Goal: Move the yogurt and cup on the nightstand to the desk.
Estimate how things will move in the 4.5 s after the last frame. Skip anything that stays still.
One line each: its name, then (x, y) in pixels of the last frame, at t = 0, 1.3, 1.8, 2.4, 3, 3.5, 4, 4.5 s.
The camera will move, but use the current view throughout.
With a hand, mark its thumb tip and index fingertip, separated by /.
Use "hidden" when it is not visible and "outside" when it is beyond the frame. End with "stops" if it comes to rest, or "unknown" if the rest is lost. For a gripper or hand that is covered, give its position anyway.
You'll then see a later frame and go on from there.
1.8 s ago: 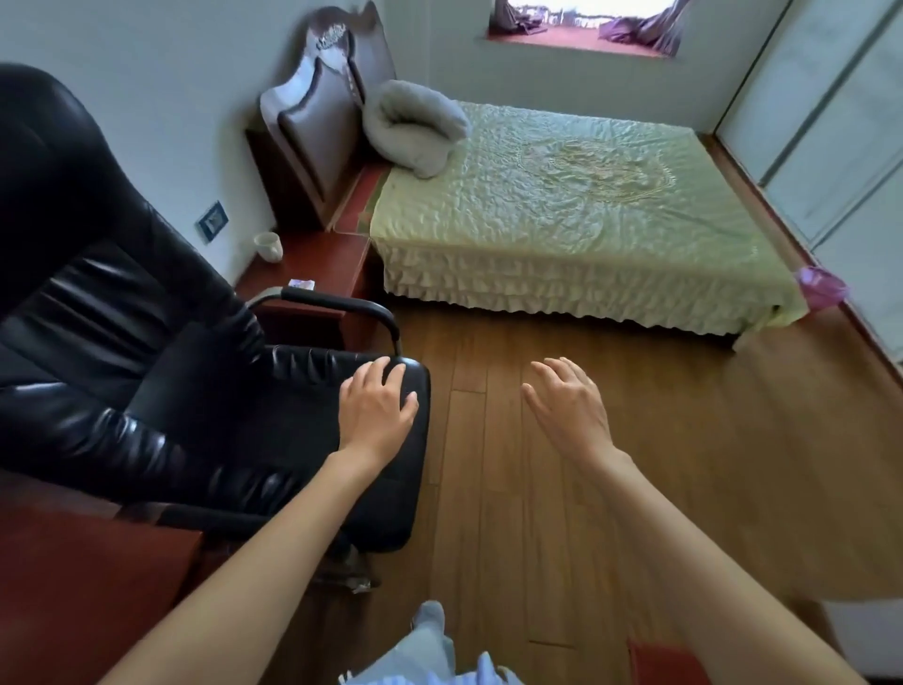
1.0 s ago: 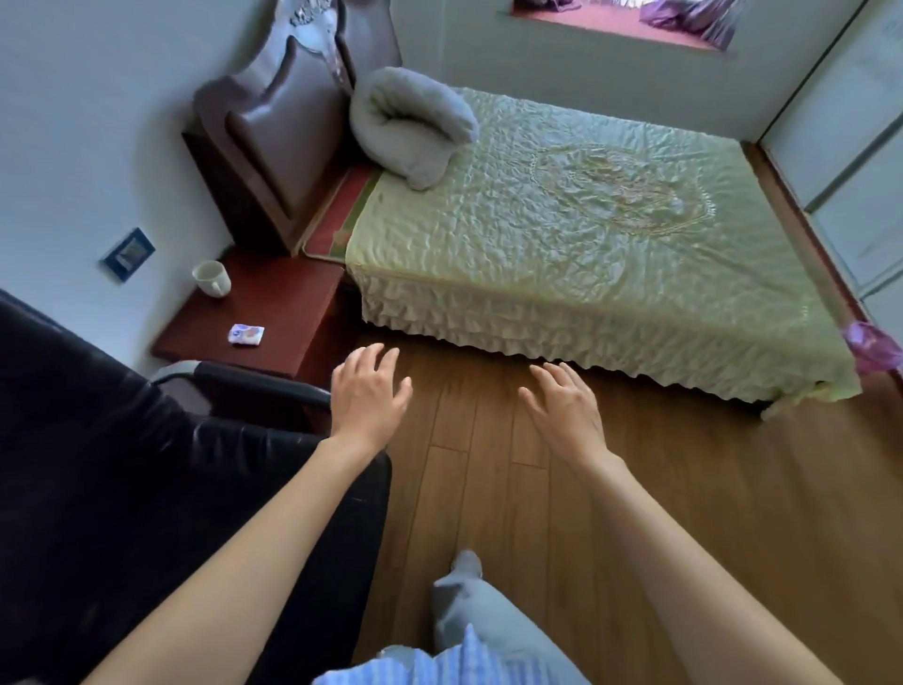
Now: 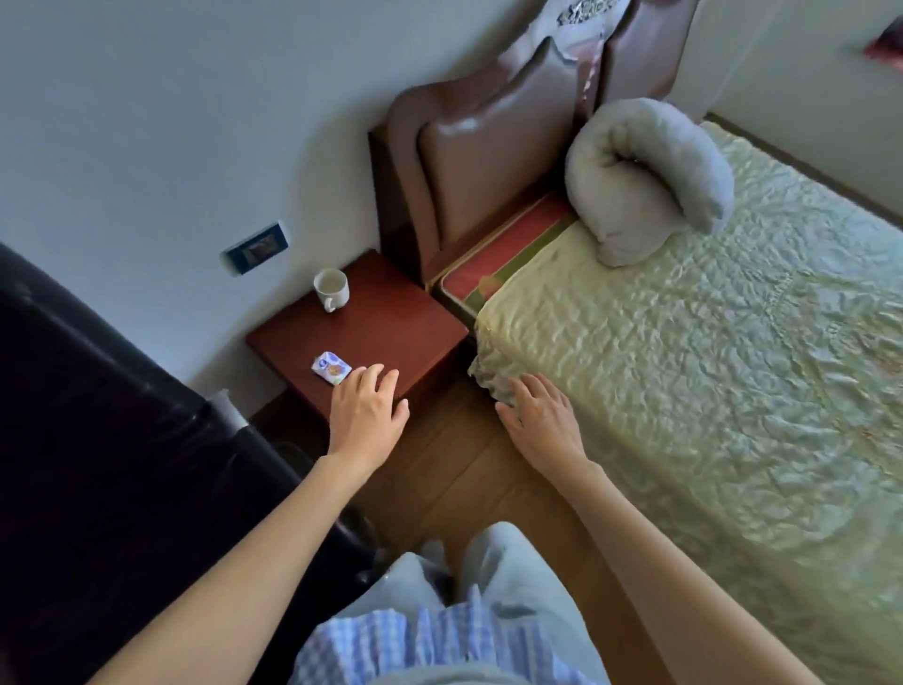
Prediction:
small purple and white yogurt pack: (332, 367) (332, 367) (333, 365) (327, 361) (323, 339) (301, 313) (275, 321) (349, 468)
white ceramic mug: (332, 288) (332, 288) (332, 288) (332, 286) (337, 299) (363, 279) (331, 238) (335, 330)
left hand: (402, 402)/(390, 373) (328, 361)/(304, 353) (346, 373)/(318, 357) (327, 366)/(312, 354) (323, 341)/(306, 333) (302, 315)/(283, 307) (276, 325)/(245, 314) (346, 467)/(313, 489)
right hand: (501, 399)/(512, 373) (369, 306)/(364, 295) (343, 322)/(342, 309) (321, 307)/(327, 310) (339, 285)/(338, 284) (357, 261)/(362, 260) (328, 212)/(330, 211) (321, 313)/(305, 313)

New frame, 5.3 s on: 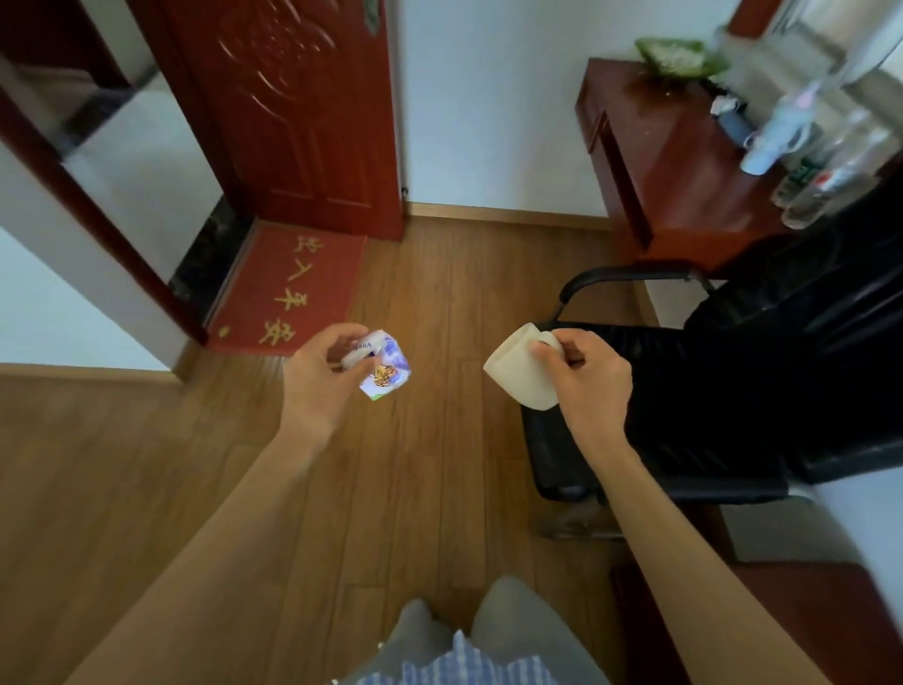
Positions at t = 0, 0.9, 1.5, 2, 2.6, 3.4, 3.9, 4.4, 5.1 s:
small purple and white yogurt pack: (380, 364) (428, 174) (433, 96) (474, 71) (555, 48) (624, 58) (681, 72) (701, 97) (706, 112)
white ceramic mug: (523, 366) (515, 167) (504, 100) (537, 82) (602, 58) (648, 63) (693, 75) (710, 83) (720, 84)
left hand: (384, 357)/(373, 334) (431, 168)/(425, 152) (432, 92)/(433, 77) (475, 68)/(477, 54) (556, 40)/(558, 34) (628, 50)/(637, 46) (686, 66)/(695, 63) (704, 88)/(714, 89) (710, 101)/(721, 101)
right hand: (541, 343)/(549, 335) (523, 162)/(531, 160) (515, 94)/(523, 94) (549, 72)/(555, 75) (611, 53)/(615, 52) (657, 57)/(662, 56) (701, 73)/(706, 71) (715, 85)/(720, 84) (727, 86)/(731, 81)

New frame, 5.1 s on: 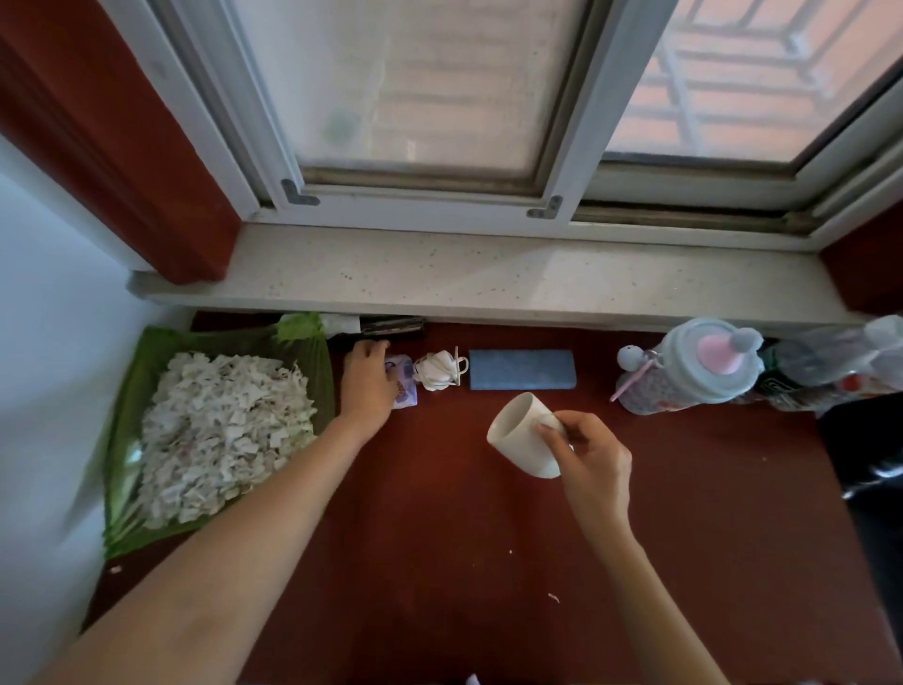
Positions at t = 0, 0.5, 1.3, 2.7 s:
white ceramic mug: (525, 435) (548, 451) (691, 458) (727, 457)
left hand: (388, 375)/(383, 347) (461, 525)/(455, 477) (472, 537)/(471, 485) (461, 545)/(465, 492)
right hand: (544, 427)/(549, 421) (571, 444)/(574, 439) (717, 467)/(724, 470) (724, 493)/(731, 504)

